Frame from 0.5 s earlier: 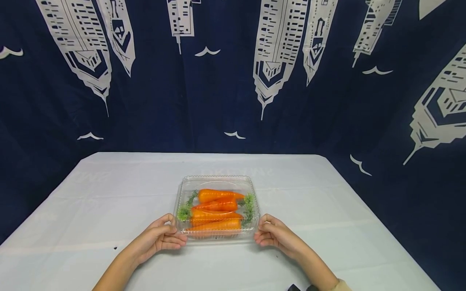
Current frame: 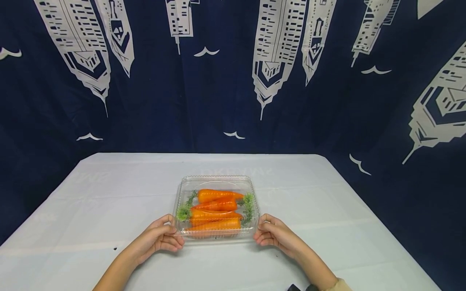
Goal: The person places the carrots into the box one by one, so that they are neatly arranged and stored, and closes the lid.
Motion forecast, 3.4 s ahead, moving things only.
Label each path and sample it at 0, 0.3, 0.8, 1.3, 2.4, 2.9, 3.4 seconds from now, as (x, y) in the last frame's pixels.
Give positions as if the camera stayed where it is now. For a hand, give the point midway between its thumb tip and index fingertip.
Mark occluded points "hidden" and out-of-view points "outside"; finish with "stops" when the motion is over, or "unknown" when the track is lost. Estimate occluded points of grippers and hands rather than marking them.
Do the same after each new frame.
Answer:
right hand: (263, 226) (264, 227) (265, 225) (267, 224) (284, 193) (288, 173) (277, 169)

